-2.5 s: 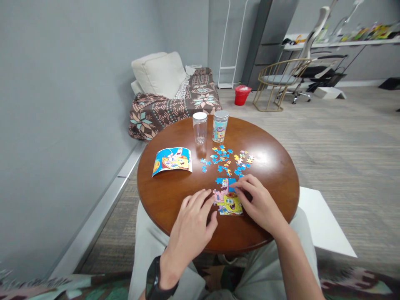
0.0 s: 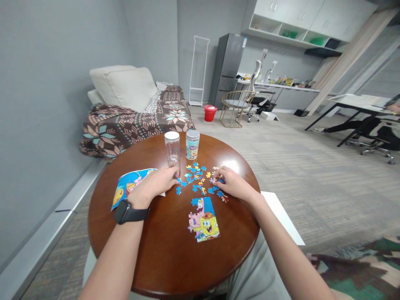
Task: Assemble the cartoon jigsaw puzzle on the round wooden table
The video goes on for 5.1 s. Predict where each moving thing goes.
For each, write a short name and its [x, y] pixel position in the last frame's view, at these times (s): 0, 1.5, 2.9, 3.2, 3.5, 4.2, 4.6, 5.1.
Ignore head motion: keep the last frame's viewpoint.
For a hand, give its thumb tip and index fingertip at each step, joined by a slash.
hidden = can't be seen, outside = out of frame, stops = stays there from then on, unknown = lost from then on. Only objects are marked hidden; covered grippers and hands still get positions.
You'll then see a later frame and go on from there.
pink and blue puzzle piece: hidden hidden hidden hidden hidden [219, 182] [214, 181] [196, 204]
left hand: [176, 181]/[176, 179] [177, 182]/[175, 187] [177, 188]/[174, 188] [179, 188]/[176, 187] [181, 194]/[176, 190] [178, 187]/[176, 187] [178, 187]/[176, 187] [187, 195]/[179, 194]
right hand: [214, 182]/[214, 180] [207, 172]/[200, 172] [209, 166]/[209, 171] [211, 166]/[209, 170] [211, 166]/[211, 171] [222, 188]/[221, 184] [219, 187]/[220, 186] [197, 205]/[195, 205]

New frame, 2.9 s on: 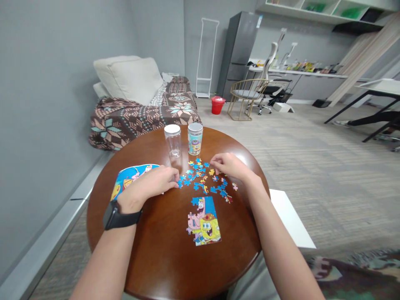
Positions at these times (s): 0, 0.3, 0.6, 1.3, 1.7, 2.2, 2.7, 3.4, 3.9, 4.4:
pink and blue puzzle piece: hidden hidden hidden [223, 180] [218, 179] [196, 204] [193, 209] [192, 207] [193, 206] [196, 206]
left hand: [178, 185]/[175, 185] [179, 186]/[177, 184] [181, 192]/[176, 188] [178, 185]/[176, 184] [178, 185]/[176, 184] [186, 194]/[178, 192] [193, 217]/[179, 207] stops
right hand: [213, 163]/[212, 168] [214, 163]/[213, 167] [215, 163]/[214, 168] [226, 186]/[225, 183] [222, 186]/[223, 184] [196, 206]/[195, 205] [196, 211]/[194, 211] [194, 209]/[190, 207] [195, 209]/[189, 205] [198, 206]/[195, 201]

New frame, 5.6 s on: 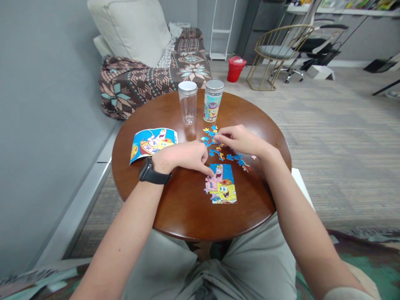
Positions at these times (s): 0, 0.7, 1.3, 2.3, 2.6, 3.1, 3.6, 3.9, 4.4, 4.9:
left hand: [213, 175]/[196, 169] [192, 141]/[190, 145] [193, 143]/[193, 146] [195, 145]/[194, 146] [196, 145]/[195, 145] [199, 145]/[199, 144] [202, 144]/[205, 143] [202, 144]/[205, 139] [204, 140]/[200, 144] [201, 142]/[200, 146]
right hand: [214, 137]/[220, 145] [244, 121]/[240, 135] [247, 129]/[241, 136] [234, 137]/[233, 138] [228, 139]/[226, 139] [243, 141]/[238, 139] [234, 149]/[233, 136] [230, 141]/[224, 138] [214, 131]/[213, 133] [215, 132]/[213, 131]

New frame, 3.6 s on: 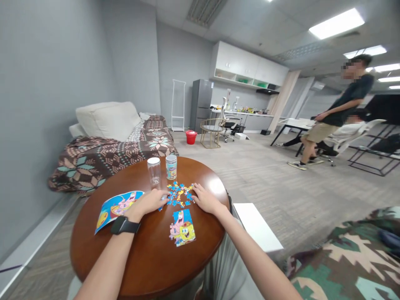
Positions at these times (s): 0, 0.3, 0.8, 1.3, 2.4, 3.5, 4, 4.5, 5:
left hand: [167, 199]/[170, 198] [168, 199]/[170, 195] [169, 195]/[166, 200] [166, 198]/[166, 201] [168, 197]/[167, 197] [151, 186]/[148, 189] [153, 195]/[151, 203] [165, 194]/[160, 199] [177, 201]/[178, 202]
right hand: [192, 198]/[190, 188] [188, 192]/[184, 191] [176, 187]/[176, 189] [177, 187]/[175, 188] [178, 189]/[175, 187] [183, 185]/[173, 185] [193, 181]/[184, 181] stops

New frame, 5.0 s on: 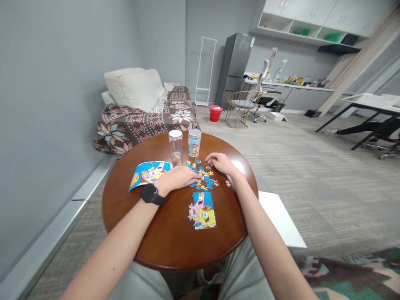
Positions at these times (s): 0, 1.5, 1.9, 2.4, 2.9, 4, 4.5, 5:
left hand: [197, 180]/[198, 181] [179, 172]/[177, 172] [181, 172]/[178, 174] [182, 173]/[179, 175] [183, 179]/[180, 177] [179, 172]/[179, 175] [178, 175]/[179, 176] [187, 176]/[183, 177]
right hand: [215, 163]/[206, 162] [204, 173]/[203, 174] [202, 178]/[198, 175] [199, 173]/[199, 176] [195, 177]/[196, 175] [210, 164]/[206, 165] [208, 166]/[205, 166] [206, 165]/[202, 165]

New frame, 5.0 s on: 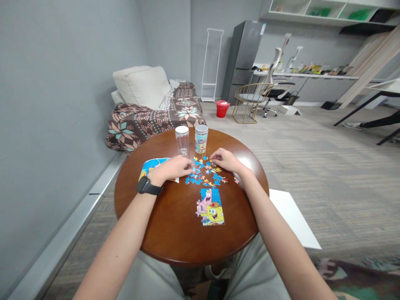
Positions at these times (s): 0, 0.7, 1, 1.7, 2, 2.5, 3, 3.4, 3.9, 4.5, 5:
blue puzzle piece: hidden hidden hidden hidden [200, 174] [204, 172] [223, 160] stops
left hand: [194, 172]/[191, 174] [193, 175]/[189, 176] [193, 173]/[189, 175] [194, 174]/[194, 174] [195, 173]/[194, 174] [191, 156]/[189, 160] [188, 168]/[184, 173] [188, 167]/[183, 173] [188, 171]/[184, 172] [188, 174]/[184, 174] [187, 171]/[183, 173]
right hand: [214, 162]/[210, 161] [201, 174]/[197, 172] [202, 173]/[202, 172] [200, 176]/[200, 174] [201, 175]/[201, 175] [205, 173]/[204, 172] [226, 158]/[222, 157] [226, 160]/[219, 158] [230, 156]/[224, 156] [233, 172]/[232, 172] [232, 183]/[225, 180]

